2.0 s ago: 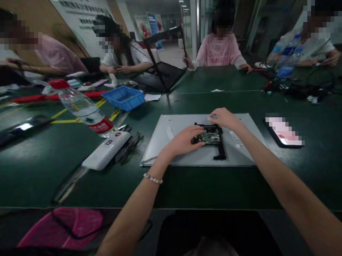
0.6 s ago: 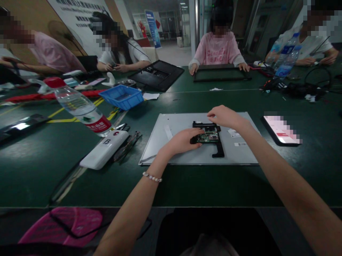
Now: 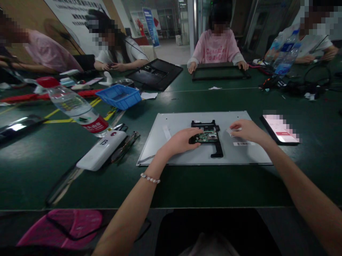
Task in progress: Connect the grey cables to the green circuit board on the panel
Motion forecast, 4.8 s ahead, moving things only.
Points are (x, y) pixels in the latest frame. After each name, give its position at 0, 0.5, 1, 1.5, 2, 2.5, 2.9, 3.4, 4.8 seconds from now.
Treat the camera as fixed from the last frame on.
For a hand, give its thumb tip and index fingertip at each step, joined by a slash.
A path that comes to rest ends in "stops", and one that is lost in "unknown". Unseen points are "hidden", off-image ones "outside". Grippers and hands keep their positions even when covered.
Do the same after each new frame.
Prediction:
long white tape strip: (167, 132) (167, 132) (167, 132) (169, 133) (170, 134) (178, 139) (179, 139) (177, 138) hidden
medium white tape strip: (231, 132) (221, 134) (220, 135) (221, 137) (221, 137) (221, 138) (221, 138) (221, 138) hidden
left hand: (199, 144)/(205, 132) (199, 144)/(205, 132) (199, 144)/(206, 132) (191, 131)/(195, 120) (167, 127)/(168, 127) (179, 131)/(179, 131) (181, 131)/(183, 131) (179, 141)/(183, 134) (177, 137)/(179, 129)
right hand: (232, 133)/(230, 130) (225, 135)/(219, 131) (221, 137)/(219, 133) (225, 130)/(220, 129) (224, 132)/(219, 132) (222, 131)/(217, 130) (190, 153)/(183, 143) (179, 163)/(180, 151) (206, 133)/(201, 134)

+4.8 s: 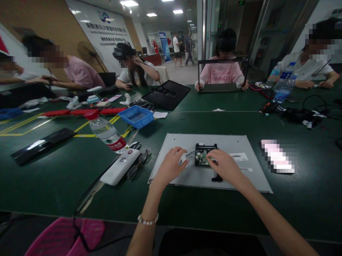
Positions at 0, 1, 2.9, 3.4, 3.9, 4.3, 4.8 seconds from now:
medium white tape strip: hidden (233, 151) (238, 164) stops
left hand: (186, 161)/(188, 154) (179, 162)/(179, 161) unknown
right hand: (210, 160)/(206, 160) (232, 153)/(229, 149) unknown

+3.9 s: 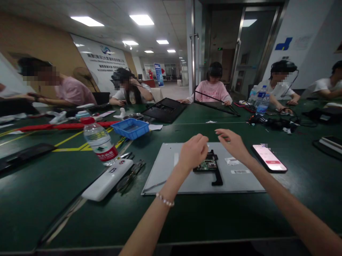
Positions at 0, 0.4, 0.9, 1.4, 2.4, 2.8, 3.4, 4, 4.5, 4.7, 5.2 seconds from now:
small white tape piece: (220, 151) (220, 151) (220, 151) (220, 151) (220, 151) (220, 151) (221, 151) (204, 149) (201, 153) (199, 152) (199, 151)
left hand: (201, 146)/(204, 144) (199, 156)/(201, 153) (200, 157)/(203, 154) (199, 151)/(198, 145) (182, 154)/(177, 146) (182, 154)/(174, 144) (205, 166)/(202, 150) (203, 170)/(200, 148) stops
right hand: (222, 138)/(217, 130) (207, 148)/(205, 145) (212, 143)/(211, 145) (223, 152)/(219, 147) (223, 156)/(224, 148) (223, 153)/(223, 150) (223, 152)/(221, 154) (205, 150)/(202, 150) (201, 154)/(198, 155) (202, 154)/(200, 156) (202, 154)/(202, 155)

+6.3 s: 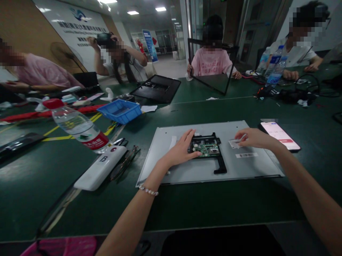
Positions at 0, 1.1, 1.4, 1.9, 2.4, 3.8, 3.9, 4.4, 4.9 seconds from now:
long white tape strip: (173, 142) (173, 142) (173, 142) (173, 142) (173, 142) (177, 158) (178, 159) stops
medium white tape strip: (235, 142) (226, 147) (223, 150) (223, 150) (223, 150) hidden hidden (222, 152) (222, 152)
left hand: (200, 153)/(196, 130) (214, 161)/(218, 145) (220, 162)/(222, 147) (220, 162)/(221, 149) (217, 157)/(218, 145) (178, 147)/(179, 148) (178, 149)/(180, 150) (180, 155)/(180, 155) (178, 161)/(178, 154)
right hand: (239, 144)/(236, 142) (229, 147)/(226, 147) (223, 150)/(222, 150) (224, 151)/(221, 150) (224, 149)/(222, 149) (210, 149)/(203, 142) (202, 157)/(193, 148) (179, 186)/(176, 172) (178, 190)/(174, 175)

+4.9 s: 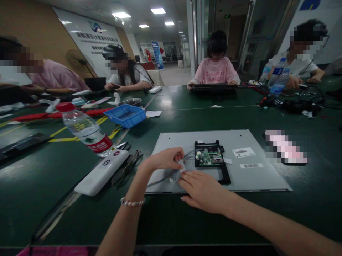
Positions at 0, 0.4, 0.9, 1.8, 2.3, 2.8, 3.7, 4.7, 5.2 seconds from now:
long white tape strip: (182, 168) (182, 168) (181, 168) (180, 168) (179, 167) (178, 163) (175, 150) stops
medium white tape strip: (228, 161) (228, 161) (228, 161) (228, 161) (228, 161) (228, 161) (228, 158) (234, 146) (249, 150)
left hand: (181, 169)/(182, 161) (181, 169)/(183, 160) (181, 170)/(182, 160) (179, 170)/(181, 160) (179, 164)/(180, 156) (177, 153)/(177, 156) (180, 144)/(183, 138) (202, 160)/(204, 146) (205, 168)/(209, 153)
right hand: (181, 200)/(177, 183) (182, 198)/(179, 186) (183, 196)/(179, 186) (182, 195)/(177, 187) (184, 195)/(179, 191) (199, 170)/(191, 165) (230, 161)/(225, 156) (232, 144)/(228, 140) (203, 144)/(200, 143)

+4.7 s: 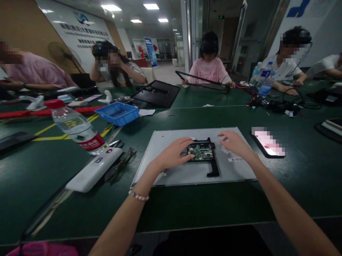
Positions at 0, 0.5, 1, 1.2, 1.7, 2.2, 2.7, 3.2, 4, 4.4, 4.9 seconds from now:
medium white tape strip: (223, 143) (237, 147) (237, 147) (237, 147) (237, 147) (237, 147) (237, 147) (237, 147) (237, 147) (237, 147) (226, 151)
small white tape piece: (193, 140) (194, 141) (194, 140) (205, 129) (211, 133) (210, 132) (210, 133) (210, 131) (201, 136) stops
left hand: (193, 156)/(195, 143) (195, 163)/(199, 150) (195, 163)/(198, 150) (195, 162)/(198, 149) (194, 156)/(197, 148) (191, 139)/(194, 135) (193, 155)/(193, 135) (193, 158)/(194, 137) (194, 156)/(193, 137) stops
right hand: (220, 141)/(217, 137) (194, 142)/(192, 141) (196, 139)/(195, 141) (206, 132)/(205, 133) (214, 130)/(210, 134) (213, 131)/(210, 130) (212, 136)/(209, 136) (211, 133)/(208, 133) (205, 140)/(200, 140) (205, 139)/(200, 140) (228, 152)/(223, 147)

